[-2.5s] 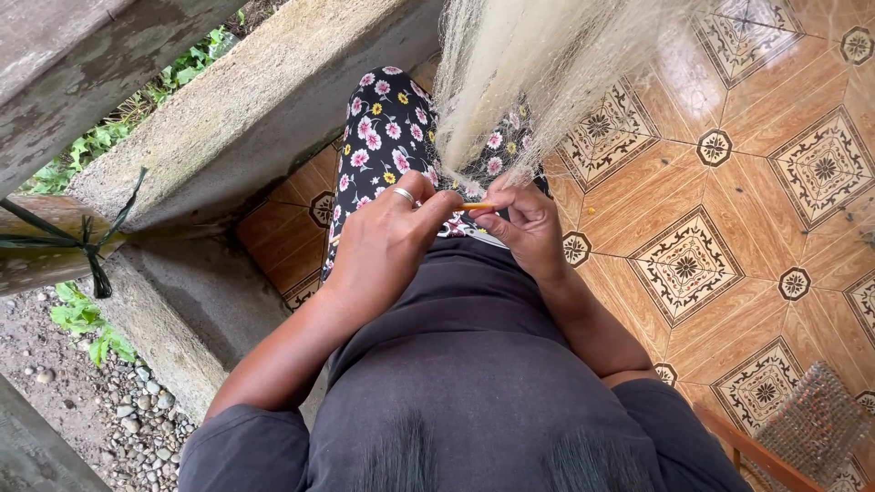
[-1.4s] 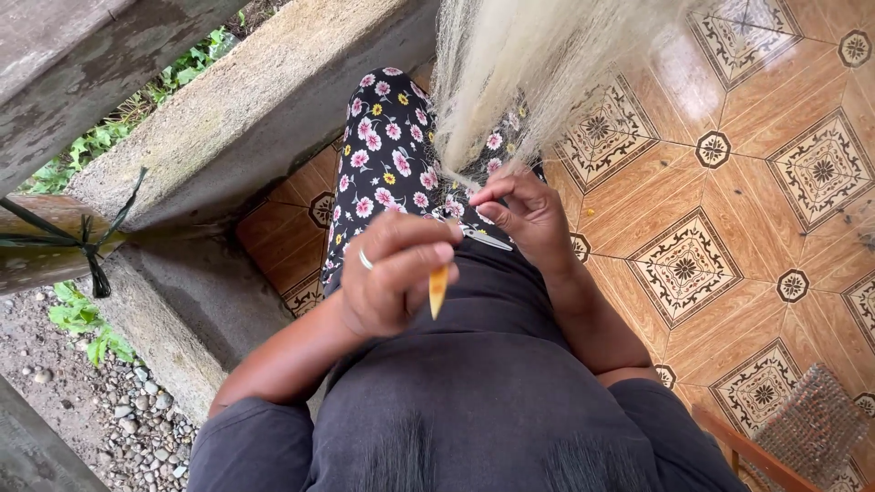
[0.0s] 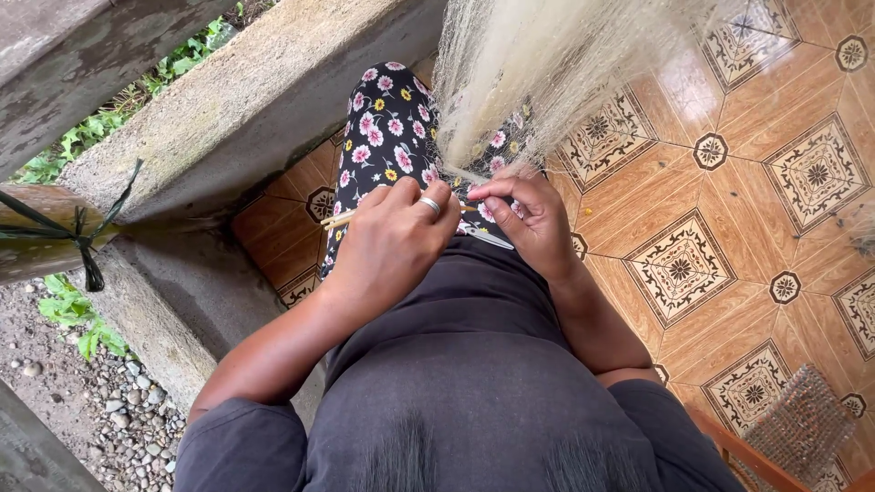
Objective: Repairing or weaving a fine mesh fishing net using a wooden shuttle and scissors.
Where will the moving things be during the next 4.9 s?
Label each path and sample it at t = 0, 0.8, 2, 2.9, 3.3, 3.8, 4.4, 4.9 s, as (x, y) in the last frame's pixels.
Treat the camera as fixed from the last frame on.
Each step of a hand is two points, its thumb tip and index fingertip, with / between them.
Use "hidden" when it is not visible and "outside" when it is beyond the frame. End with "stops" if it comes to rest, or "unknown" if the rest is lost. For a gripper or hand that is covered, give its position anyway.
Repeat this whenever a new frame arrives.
wooden netting shuttle: (349, 216) (488, 303) (407, 281) (410, 262) (409, 263) (391, 228) (440, 268) (449, 231)
fine white mesh fishing net: (526, 75) (533, 73) (531, 76) (555, 41) (563, 34) (552, 33) (531, 71) (533, 84)
left hand: (439, 201)/(445, 205) (475, 310)/(498, 299) (439, 272)/(440, 258) (446, 250)/(451, 253) (445, 249)/(444, 256) (401, 217)/(423, 212) (466, 283)/(484, 242) (447, 227)/(449, 219)
right hand: (482, 198)/(470, 190) (484, 205)/(468, 201) (490, 197)/(475, 195) (479, 212)/(474, 211) (481, 210)/(474, 209) (481, 206)/(462, 214) (493, 225)/(486, 217) (512, 229)/(499, 236)

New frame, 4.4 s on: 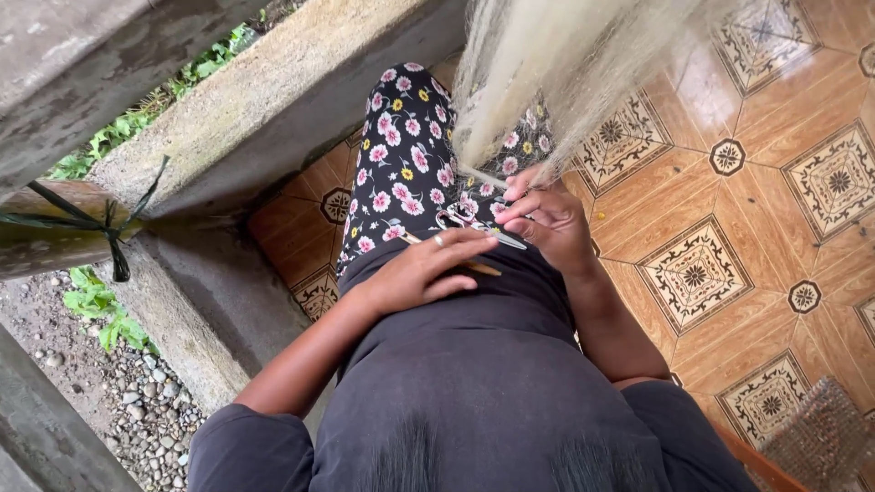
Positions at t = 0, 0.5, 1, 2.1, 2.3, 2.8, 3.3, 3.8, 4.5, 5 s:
wooden netting shuttle: (458, 261) (467, 225) (467, 225) (467, 225) (467, 225) (467, 225) (467, 225) (467, 225) (467, 225) (500, 207)
small metal scissors: (481, 230) (482, 227) (479, 216) (492, 241) (491, 239) (492, 237) (490, 238) (472, 260) (472, 247) (471, 242)
left hand: (479, 283)/(497, 242) (460, 228)/(462, 220) (446, 224)/(458, 214) (475, 270)/(475, 242) (475, 265)/(474, 242) (474, 260)/(476, 238) (476, 260)/(477, 240) (454, 280)/(462, 257) (450, 256)/(460, 247) (471, 208)/(475, 212)
right hand: (506, 226)/(500, 218) (525, 230)/(513, 236) (552, 215)/(546, 225) (554, 235)/(546, 239) (556, 233)/(550, 238) (558, 234)/(552, 237) (554, 235)/(549, 238) (556, 229)/(554, 233) (546, 209)/(545, 215) (560, 215)/(555, 221)

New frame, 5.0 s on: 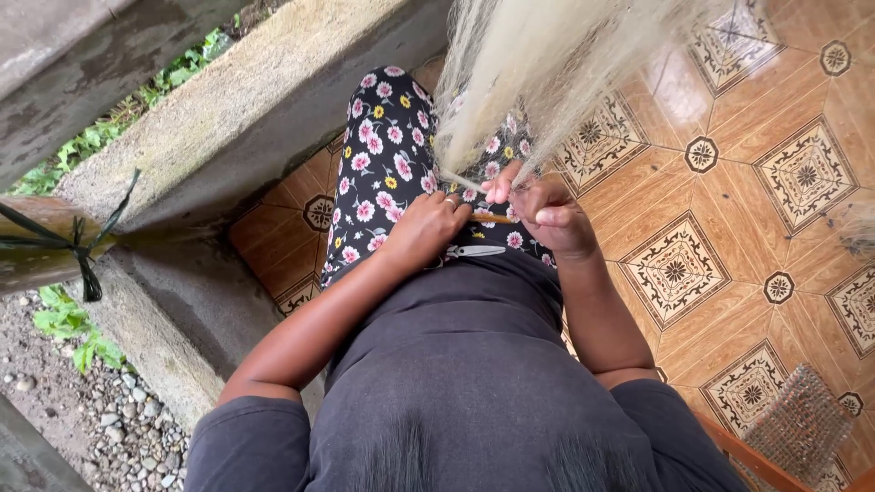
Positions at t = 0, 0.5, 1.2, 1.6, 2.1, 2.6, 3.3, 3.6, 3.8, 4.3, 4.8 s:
wooden netting shuttle: (479, 217) (420, 221) (432, 141) (444, 130) (454, 113) (450, 125) (464, 224) stops
small metal scissors: (457, 251) (457, 251) (457, 251) (457, 251) (457, 251) (457, 251) (457, 251) (452, 250) (453, 251) (442, 239) (460, 216)
fine white mesh fishing net: (530, 75) (539, 58) (549, 67) (525, 88) (522, 99) (519, 99) (519, 107) (517, 106) (523, 102) stops
left hand: (453, 214)/(458, 218) (464, 226)/(455, 213) (453, 156)/(453, 157) (433, 154)/(433, 156) (438, 142)/(436, 147) (436, 145)/(434, 135) (453, 234)/(454, 215) (433, 260)/(433, 248) (429, 252)/(432, 250) (464, 263)/(444, 230) (478, 223)/(463, 208)
right hand: (540, 220)/(535, 226) (566, 180)/(547, 183) (561, 192)/(537, 160) (533, 178)/(529, 150) (529, 155)/(513, 158) (522, 179)/(513, 182) (500, 195)/(492, 197) (493, 202)/(485, 204) (492, 205)/(484, 205) (475, 219)/(476, 212) (473, 218)/(480, 195)

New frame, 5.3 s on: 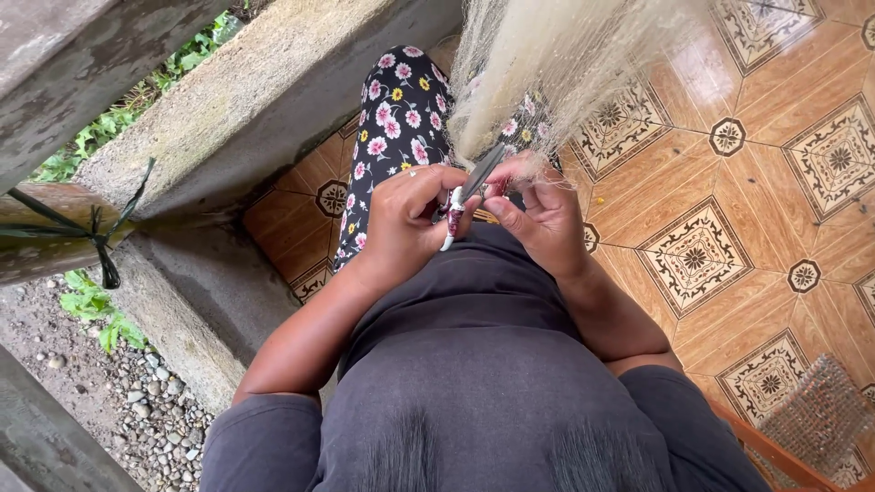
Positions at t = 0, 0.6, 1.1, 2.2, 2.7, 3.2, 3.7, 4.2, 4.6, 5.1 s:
small metal scissors: (463, 194) (446, 192) (445, 188) (482, 171) (472, 190) (461, 194) (457, 195) (458, 195) (457, 196) (423, 192)
fine white mesh fishing net: (547, 68) (544, 45) (545, 43) (578, 25) (576, 21) (580, 22) (566, 26) (566, 27) (562, 27) (555, 26)
left hand: (485, 195)/(469, 196) (466, 190)/(452, 189) (466, 182)/(458, 183) (492, 173)/(484, 175) (481, 198)/(459, 175) (455, 203)/(449, 188) (453, 204)/(446, 192) (456, 203)/(448, 193) (461, 206)/(451, 193) (464, 202)/(454, 188)
right hand: (485, 195)/(488, 177) (491, 167)/(508, 134) (457, 184)/(458, 169) (502, 169)/(501, 169) (515, 155)/(512, 160) (497, 176)/(500, 176) (497, 173)/(504, 178) (499, 173)/(504, 175) (495, 177)/(505, 176) (520, 157)/(513, 160)

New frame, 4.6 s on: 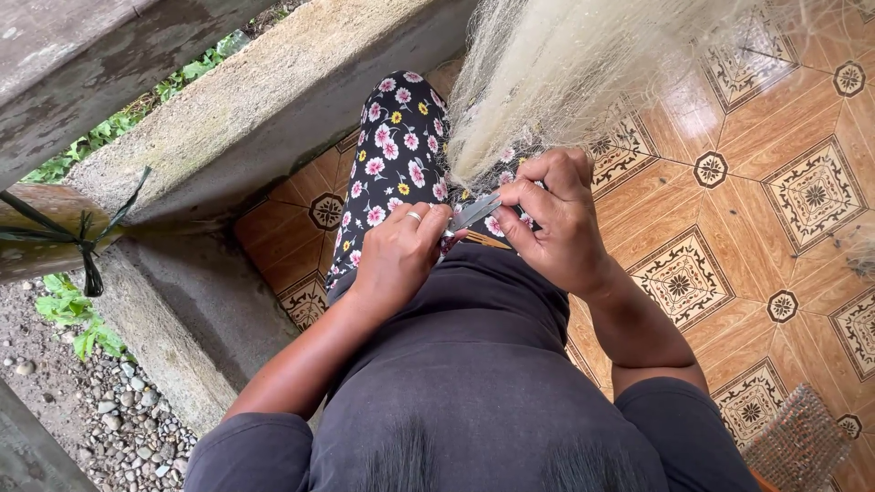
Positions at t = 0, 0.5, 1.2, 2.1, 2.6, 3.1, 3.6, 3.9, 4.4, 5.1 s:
small metal scissors: (457, 221) (425, 216) (398, 147) (400, 146) (421, 151) (436, 149) (436, 155) (501, 240) (505, 252) (431, 249)
fine white mesh fishing net: (561, 71) (555, 70) (525, 92) (529, 106) (537, 111) (538, 115) (540, 112) (543, 110) (544, 113) (554, 113)
left hand: (458, 230)/(450, 216) (461, 226)/(452, 212) (437, 157)/(434, 163) (439, 153)/(434, 159) (454, 162)/(449, 168) (467, 165)/(458, 171) (472, 166)/(463, 169) (500, 237)/(509, 228) (502, 238)/(514, 223) (409, 268)/(421, 234)
right hand: (493, 204)/(502, 204) (518, 187)/(511, 189) (514, 160)/(526, 137) (552, 172)/(553, 175) (562, 206)/(555, 211) (560, 175)/(560, 176) (560, 177)/(562, 176) (540, 209)/(528, 206) (545, 228)/(543, 227) (571, 206)/(569, 211)

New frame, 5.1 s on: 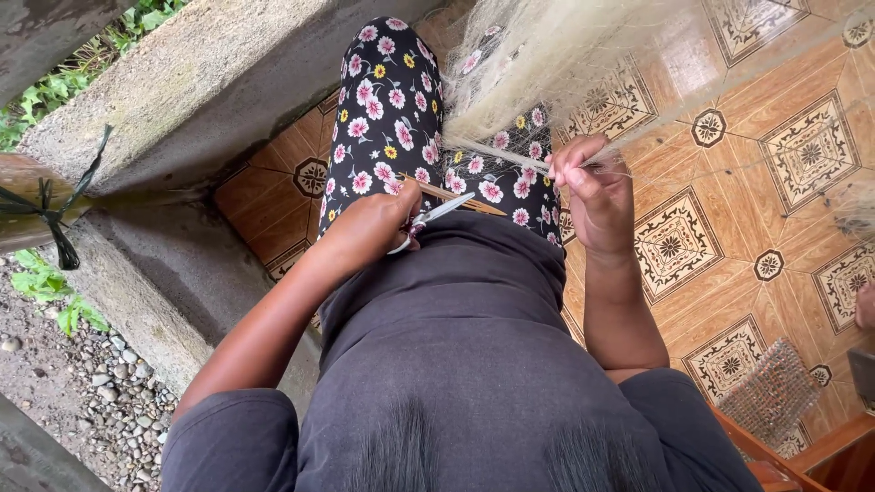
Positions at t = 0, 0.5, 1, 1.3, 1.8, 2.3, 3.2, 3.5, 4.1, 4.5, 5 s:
wooden netting shuttle: (453, 197) (453, 197) (453, 197) (453, 197) (466, 196) (446, 124) (394, 98) (367, 113) (367, 106) (363, 115) (399, 167)
small metal scissors: (421, 220) (440, 221) (433, 224) (443, 233) stops
fine white mesh fishing net: (554, 66) (553, 60) (540, 67) (541, 67) (558, 59) (570, 42) (566, 56) (566, 44) (591, 22) (577, 37) (572, 20)
left hand: (398, 240)/(410, 203) (415, 240)/(426, 209) (401, 213)/(411, 215) (422, 243)/(422, 235) (445, 186)/(445, 187) (419, 153)/(432, 114) (429, 122)/(426, 125) (408, 134)/(404, 135) (400, 128)/(397, 128) (397, 133)/(394, 133) (429, 175)/(427, 146)
right hand: (570, 171)/(568, 176) (578, 172)/(575, 174) (543, 183)/(545, 187) (543, 180)/(546, 184) (569, 177)/(561, 187) (567, 178)/(556, 184) (588, 196)/(592, 192) (603, 182)/(596, 182) (592, 201)/(594, 195) (619, 193)/(610, 190) (613, 201)/(614, 200)

